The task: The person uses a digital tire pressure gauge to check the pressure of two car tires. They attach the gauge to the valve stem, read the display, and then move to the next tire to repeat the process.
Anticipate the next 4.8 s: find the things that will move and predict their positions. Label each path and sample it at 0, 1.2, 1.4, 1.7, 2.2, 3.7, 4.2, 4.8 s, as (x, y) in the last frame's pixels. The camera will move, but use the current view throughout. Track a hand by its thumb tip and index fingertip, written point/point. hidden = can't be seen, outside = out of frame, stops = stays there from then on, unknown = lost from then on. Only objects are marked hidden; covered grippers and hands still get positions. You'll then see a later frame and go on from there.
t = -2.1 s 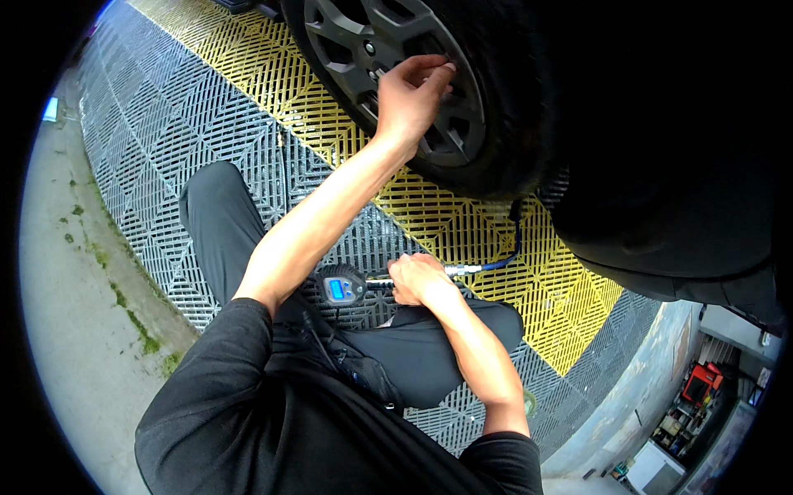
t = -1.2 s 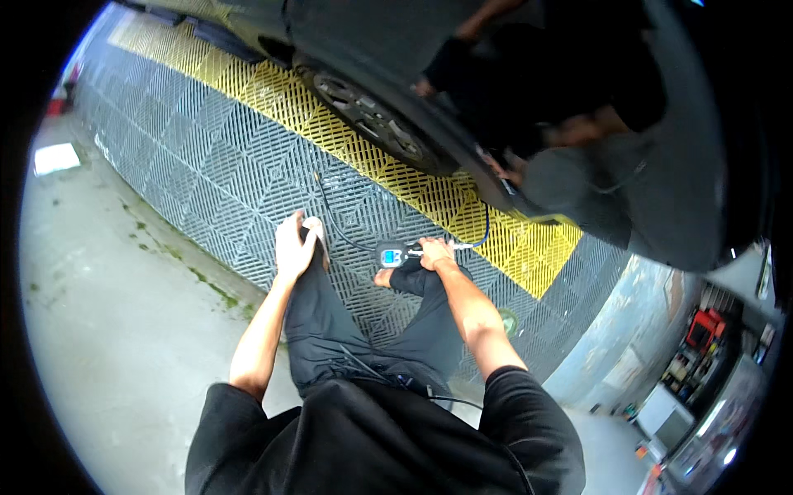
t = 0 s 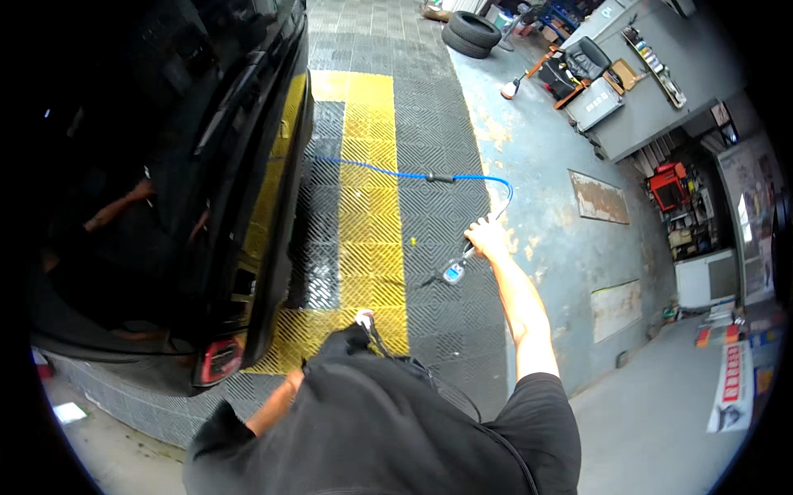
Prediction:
digital tire pressure gauge: (455, 271) (430, 39) (426, 36) (382, 29) (329, 15) (144, 37) (110, 63) (86, 80)
blue air hose: (415, 176) (382, 71) (329, 73) (248, 60) (204, 47) (119, 68) (96, 80) (80, 77)
left hand: (306, 375)/(303, 379) (365, 104)/(358, 105) (358, 97)/(355, 101) (347, 93)/(347, 99) (300, 53)/(300, 54) (124, 73)/(124, 74) (101, 91)/(103, 93) (75, 107)/(76, 109)
right hand: (479, 245)/(474, 240) (448, 44)/(451, 48) (427, 47)/(427, 48) (388, 40)/(387, 40) (339, 19)/(340, 20) (153, 33)/(153, 34) (117, 56)/(117, 57) (89, 76)/(89, 77)

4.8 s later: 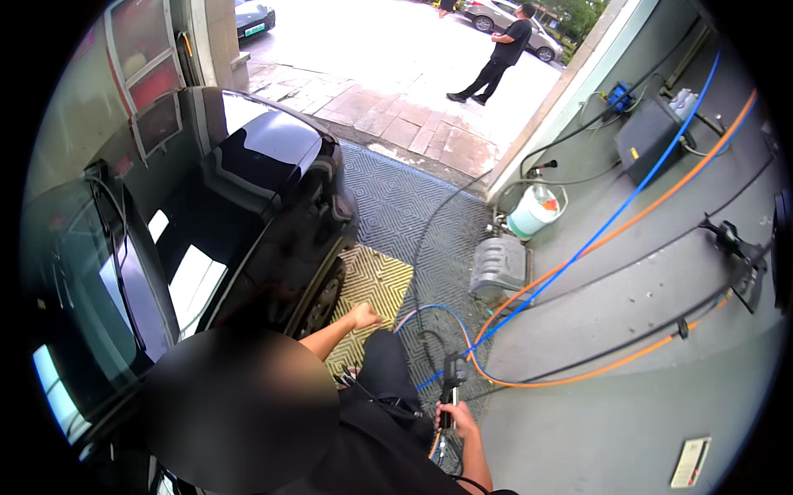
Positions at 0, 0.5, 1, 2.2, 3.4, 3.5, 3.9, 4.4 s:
digital tire pressure gauge: (454, 372) (476, 238) (476, 195) (344, 49) (179, 73) (166, 77) (131, 113) (120, 138)
blue air hose: (508, 319) (624, 265) hidden (358, 140) (287, 78) (278, 84) (247, 77) (217, 86)
left hand: (385, 316)/(380, 319) (373, 171)/(375, 175) (365, 205)/(362, 214) (365, 130)/(370, 130) (264, 77)/(266, 77) (254, 77)/(256, 77) (216, 87)/(218, 88) (198, 92)/(198, 91)
right hand: (446, 401)/(443, 401) (464, 263)/(462, 267) (467, 206)/(468, 212) (363, 49)/(365, 49) (182, 63)/(180, 65) (170, 68)/(169, 70) (131, 102)/(129, 106) (122, 131)/(122, 132)

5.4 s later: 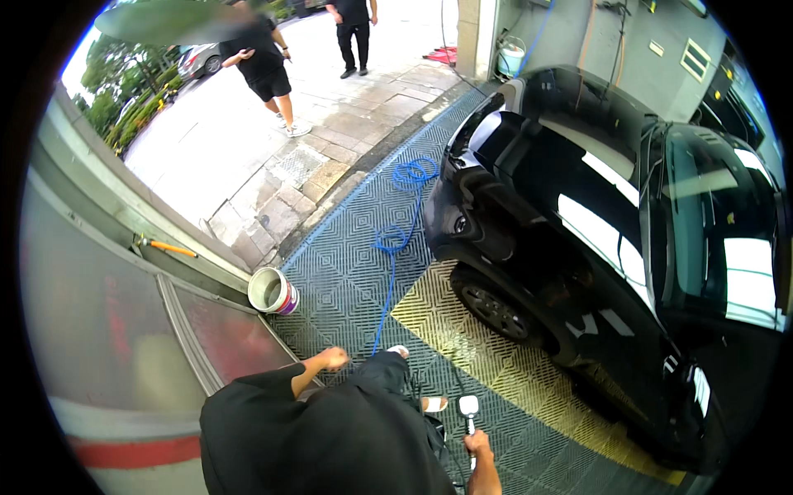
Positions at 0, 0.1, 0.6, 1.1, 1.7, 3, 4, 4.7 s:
digital tire pressure gauge: (468, 407) (473, 400) (471, 404) (458, 394) (447, 439) (454, 378) (445, 366) (453, 365)
blue air hose: (406, 204) (407, 210) (411, 222) (409, 244) (416, 268) (411, 269) (427, 275) (429, 275)
left hand: (350, 362)/(347, 368) (345, 380)/(345, 385) (410, 347)/(403, 353) (386, 392)/(384, 398) (427, 368)/(426, 382) (483, 324)/(481, 316) (497, 294)/(500, 296) (498, 292)/(498, 296)
right hand: (471, 436)/(476, 437) (472, 431)/(478, 432) (485, 429)/(488, 421) (475, 417)/(476, 412) (471, 449)/(473, 436) (464, 392)/(467, 390) (469, 379)/(467, 379) (473, 380)/(472, 380)

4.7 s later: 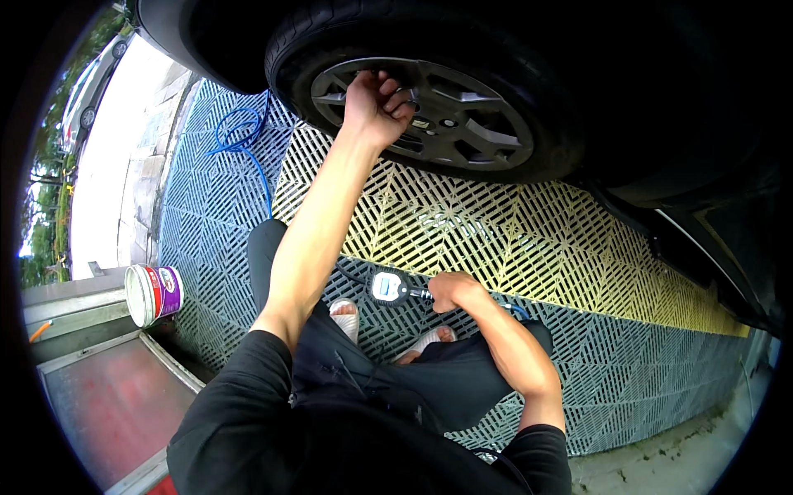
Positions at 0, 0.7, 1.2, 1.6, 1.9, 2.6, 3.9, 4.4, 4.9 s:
digital tire pressure gauge: (389, 287) (386, 284) (387, 284) (386, 283) (385, 283) (384, 282) (384, 281) (384, 283) (379, 306)
left hand: (380, 73)/(380, 77) (374, 73)/(382, 76) (369, 71)/(379, 76) (371, 71)/(377, 77) (372, 75)/(375, 80) (370, 69)/(375, 74) (384, 65)/(382, 73) (372, 78)/(373, 91) (306, 189)/(301, 197)

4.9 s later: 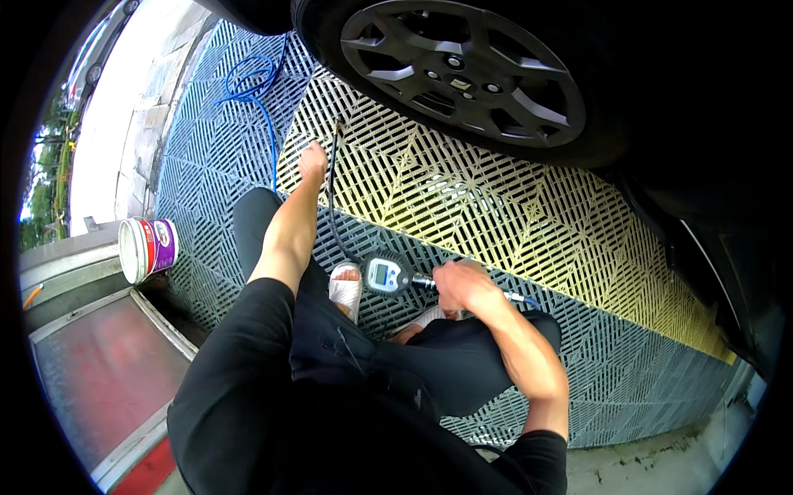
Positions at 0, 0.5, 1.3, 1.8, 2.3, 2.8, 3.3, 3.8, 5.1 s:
digital tire pressure gauge: (387, 276) (371, 305) (363, 263) (373, 243) (400, 206) (396, 215) (392, 215) (416, 225) (383, 211)
blue air hose: (252, 87) (248, 89) (242, 85) (242, 83) (250, 104) (267, 160) (269, 171) (269, 178) (270, 189)
left hand: (315, 142)/(308, 151) (339, 123)/(331, 143) (411, 33)/(407, 68) (413, 26)/(407, 61) (417, 15)/(414, 54) (421, 17)/(416, 55) (423, 19)/(420, 54) unknown
right hand: (448, 293)/(449, 292) (434, 308)/(435, 306) (429, 287)/(432, 284) (441, 275)/(443, 267) (453, 259)/(458, 244) (449, 257)/(455, 239) (447, 252)/(450, 238) (445, 251)/(446, 237) (434, 254)/(438, 233)

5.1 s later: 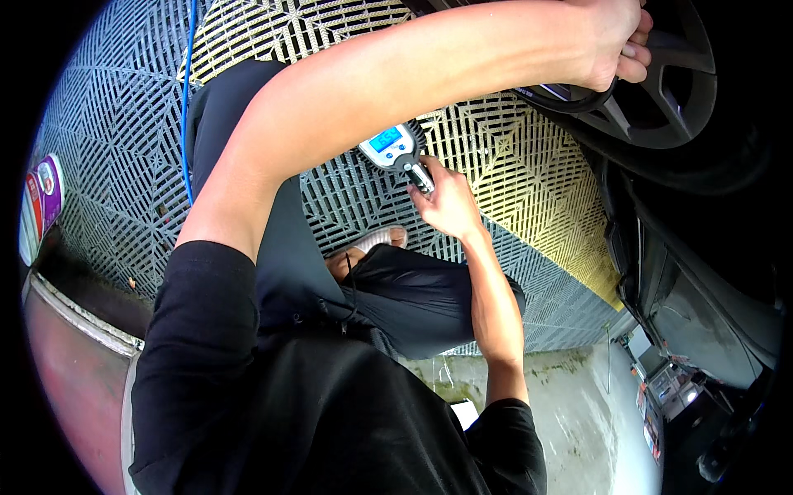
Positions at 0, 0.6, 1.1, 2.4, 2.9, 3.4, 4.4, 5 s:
digital tire pressure gauge: (390, 144) (388, 144) (373, 156) (344, 200) (349, 198) (347, 198) (336, 194) (337, 194)
blue air hose: (187, 80) (186, 81) outside hidden hidden hidden hidden hidden
left hand: outside/(619, 2) outside (562, 39)/(543, 79) outside outside outside outside outside
right hand: (416, 189)/(421, 163) (419, 189)/(422, 163) (413, 198)/(415, 181) (374, 216)/(366, 208) stops

